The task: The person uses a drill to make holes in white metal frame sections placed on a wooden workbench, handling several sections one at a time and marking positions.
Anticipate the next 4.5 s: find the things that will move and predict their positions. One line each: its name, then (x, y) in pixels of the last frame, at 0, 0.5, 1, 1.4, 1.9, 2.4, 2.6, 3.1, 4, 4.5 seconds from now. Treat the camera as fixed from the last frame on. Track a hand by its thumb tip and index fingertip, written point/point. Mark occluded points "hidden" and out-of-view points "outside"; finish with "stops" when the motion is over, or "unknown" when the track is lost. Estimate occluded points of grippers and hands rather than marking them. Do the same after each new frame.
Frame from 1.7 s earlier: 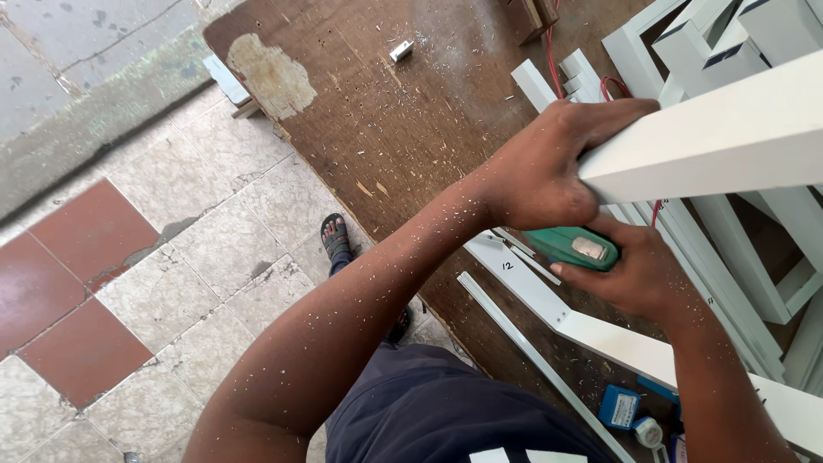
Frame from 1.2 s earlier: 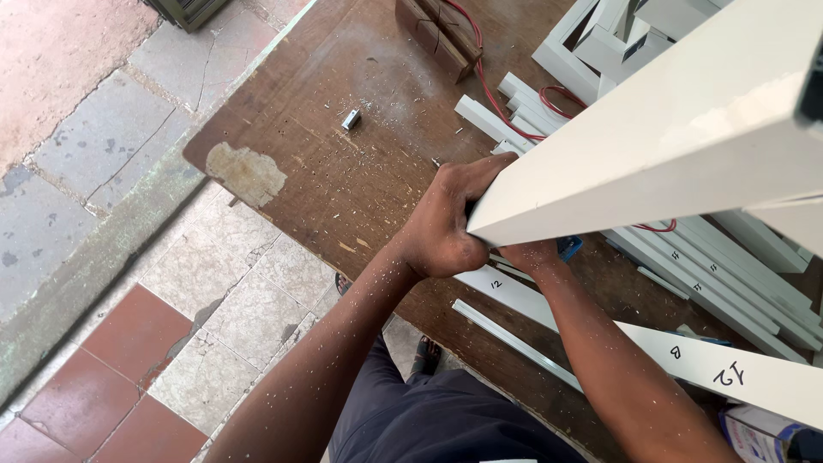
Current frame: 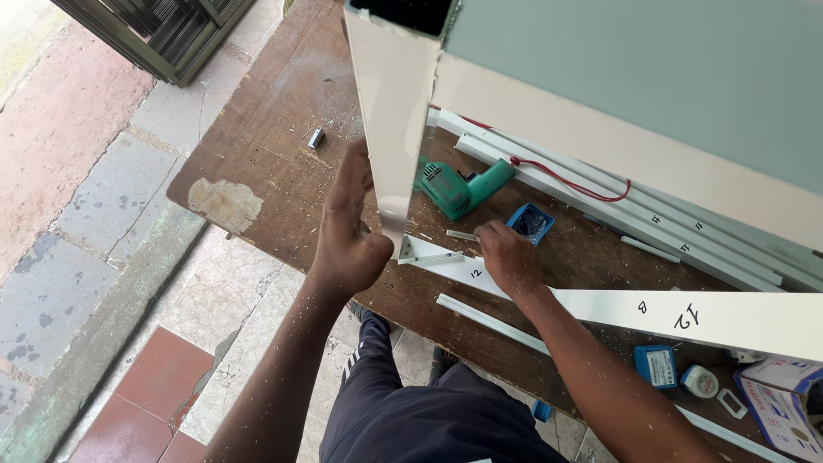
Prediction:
short white metal strip: (465, 237) (463, 277) (461, 275) stops
left hand: (382, 246)/(390, 134) (448, 337)/(468, 297) (458, 320)/(459, 284) (452, 322)/(452, 281) (453, 324)/(450, 282) (457, 325)/(455, 283) (455, 325)/(453, 282) (456, 325)/(453, 283) (457, 319)/(456, 278) (457, 316)/(454, 277)
right hand: (481, 241)/(479, 237) (489, 276)/(481, 261) (491, 280)/(499, 270) (490, 276)/(492, 268) stops

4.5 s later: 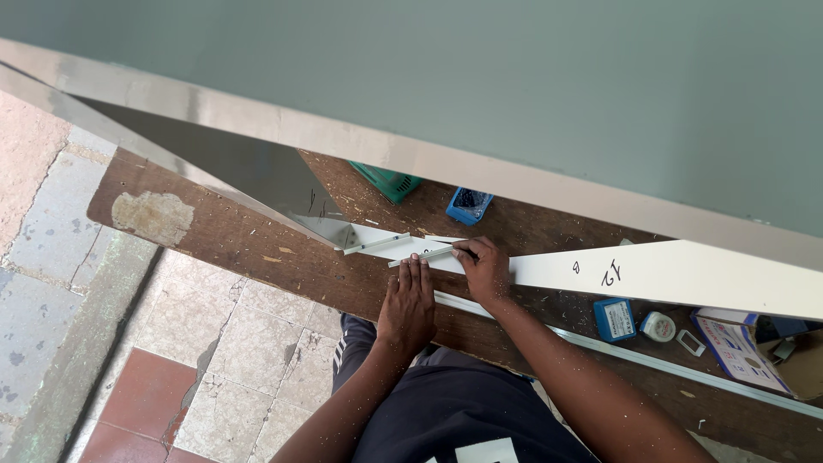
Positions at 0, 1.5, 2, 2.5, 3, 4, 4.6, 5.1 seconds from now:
left hand: (429, 299)/(420, 261) (429, 304)/(419, 258) (433, 303)/(421, 258) (433, 297)/(421, 257) (435, 296)/(420, 257) (435, 298)/(421, 256) (442, 302)/(424, 261) (444, 291)/(422, 246)
right hand: (454, 251)/(456, 247) (462, 291)/(464, 273) (455, 253)/(455, 245) (454, 251)/(458, 233) (447, 283)/(443, 262) (450, 267)/(445, 247) (446, 281)/(435, 260) (570, 310)/(566, 293)

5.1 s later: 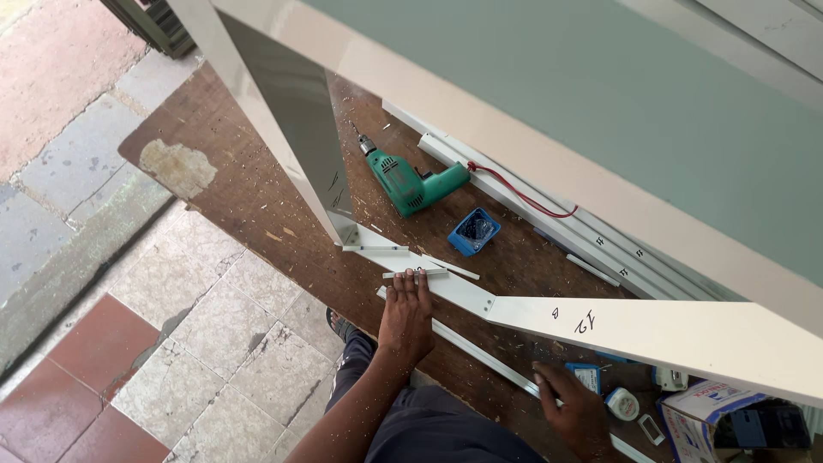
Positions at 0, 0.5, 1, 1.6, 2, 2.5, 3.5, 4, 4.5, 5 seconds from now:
green electric drill: (409, 185) (409, 185) (409, 185) (409, 185) (409, 185) (408, 187) (470, 202) (464, 222) stops
left hand: (424, 322)/(418, 273) (439, 318)/(426, 276) (443, 314)/(432, 275) (441, 315)/(431, 273) (441, 307)/(432, 270) (444, 305)/(430, 272) (440, 308)/(428, 270) (442, 306)/(428, 269) (445, 308)/(430, 270) (444, 316)/(430, 271)
right hand: (538, 381)/(539, 364) (539, 239)/(535, 228) (492, 235)/(484, 228) (490, 232)/(493, 225) (486, 174)/(484, 176) (438, 212)/(440, 205) (426, 164)/(434, 160) (407, 193)/(413, 192) (388, 196)/(398, 196) (396, 190)/(407, 193)

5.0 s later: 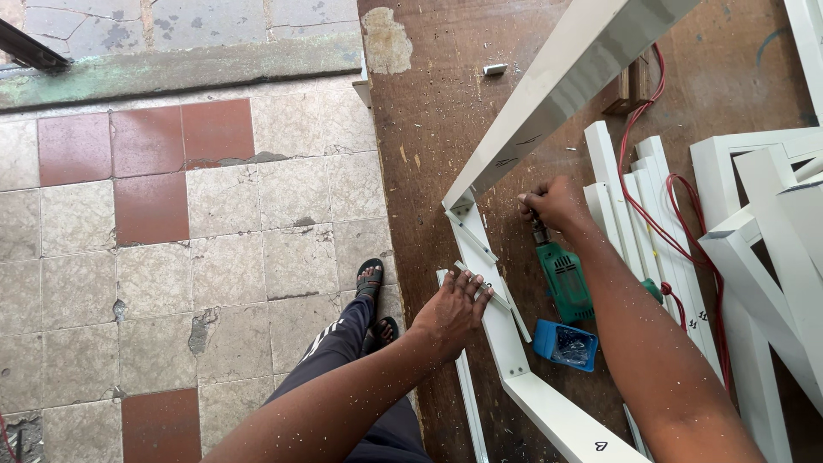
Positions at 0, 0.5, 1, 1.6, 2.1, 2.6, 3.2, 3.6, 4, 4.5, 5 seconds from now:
green electric drill: (567, 280) (573, 280) (587, 283) (580, 352) (564, 341) (562, 333) (542, 309) (531, 306) (554, 311) (660, 387) (635, 382)
short white metal strip: (482, 286) (485, 282) (487, 285) (482, 282) (482, 282) (480, 281) (477, 277) (477, 276) (484, 283) (492, 293) (497, 299)
left hand: (463, 330)/(486, 286) (469, 324)/(491, 284) (468, 321)/(490, 282) (469, 318)/(484, 278) (470, 314)/(485, 278) (469, 312)/(484, 278) (469, 309)/(482, 274) (470, 307)/(484, 275) (473, 291)/(475, 279) (488, 275)/(483, 270) (485, 276)/(484, 269)
right hand: (521, 197)/(527, 208) (598, 326)/(566, 254) (591, 338)/(582, 246) (585, 393)/(575, 312) (569, 381)/(556, 306) (566, 371)/(554, 299) (539, 343)/(536, 286) (532, 341)/(522, 281) (547, 344)/(545, 285) (650, 416)/(673, 367) (623, 412)/(644, 359)

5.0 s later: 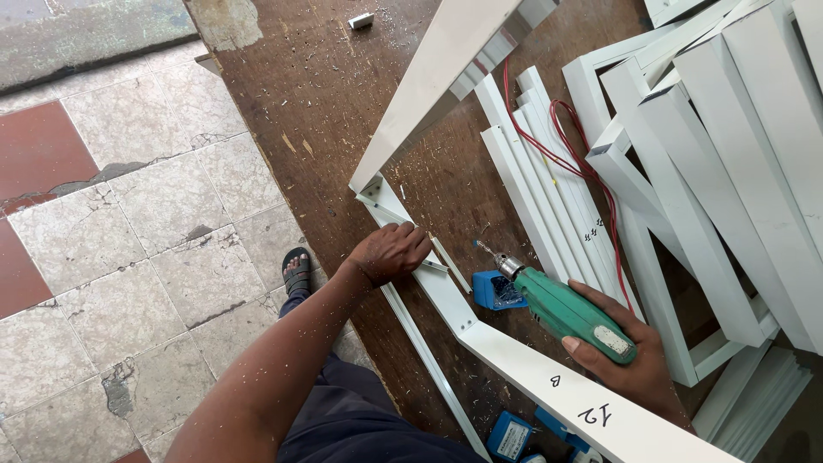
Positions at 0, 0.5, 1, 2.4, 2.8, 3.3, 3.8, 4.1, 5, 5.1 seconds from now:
green electric drill: (574, 316) (590, 319) (596, 331) (596, 354) (595, 354) (596, 357) (582, 320) (600, 295) (559, 309) (558, 307)
short white metal strip: (433, 265) (407, 257) stops
left hand: (416, 248)/(412, 242) (366, 279)/(371, 252) (375, 275)/(387, 245) (394, 247)/(415, 227) (395, 242)/(415, 227) (390, 242)/(422, 219) (555, 289)/(580, 291) (570, 261)/(571, 257) (532, 294)/(533, 279) (530, 296)/(531, 277)
right hand: (570, 345)/(575, 290) (585, 345)/(594, 296) (592, 362)/(603, 311) (586, 384)/(605, 335) (585, 384)/(604, 337) (587, 386)/(605, 337) (572, 362)/(597, 287) (617, 371)/(687, 354) (503, 320)/(513, 306) (546, 318)/(562, 308)

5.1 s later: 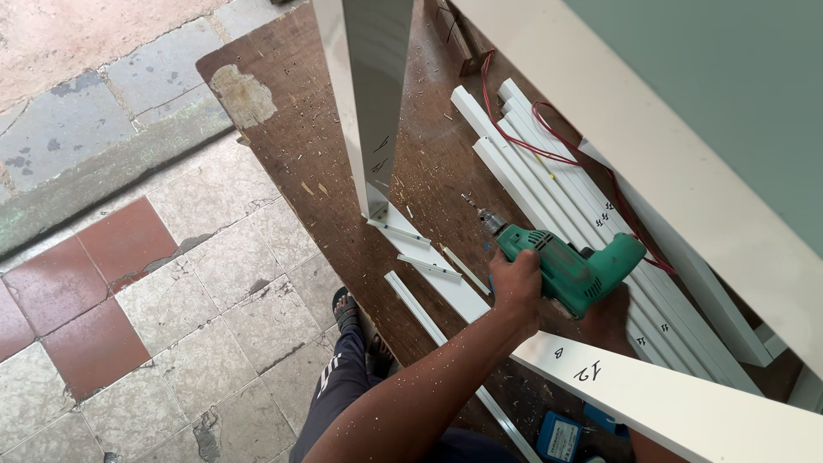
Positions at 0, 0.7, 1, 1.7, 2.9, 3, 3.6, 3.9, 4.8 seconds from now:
green electric drill: (563, 265) (582, 265) (577, 267) (561, 260) (445, 234) (442, 233) (423, 236) (425, 241) (426, 233)
left hand: (533, 258)/(534, 243) (580, 271)/(576, 237) (574, 276)/(570, 238) (557, 263)/(555, 233) (328, 110)/(359, 85) (338, 107)/(377, 97) (346, 105)/(389, 132) (346, 109)/(382, 131) (351, 102)/(381, 128)
right hand: (564, 286)/(578, 274) (555, 159)/(550, 149) (554, 164)/(545, 159) (548, 185)/(536, 158) (453, 264)/(430, 216) (452, 262)/(428, 215) (430, 261)/(414, 220) (436, 263)/(415, 222) (440, 256)/(409, 220)

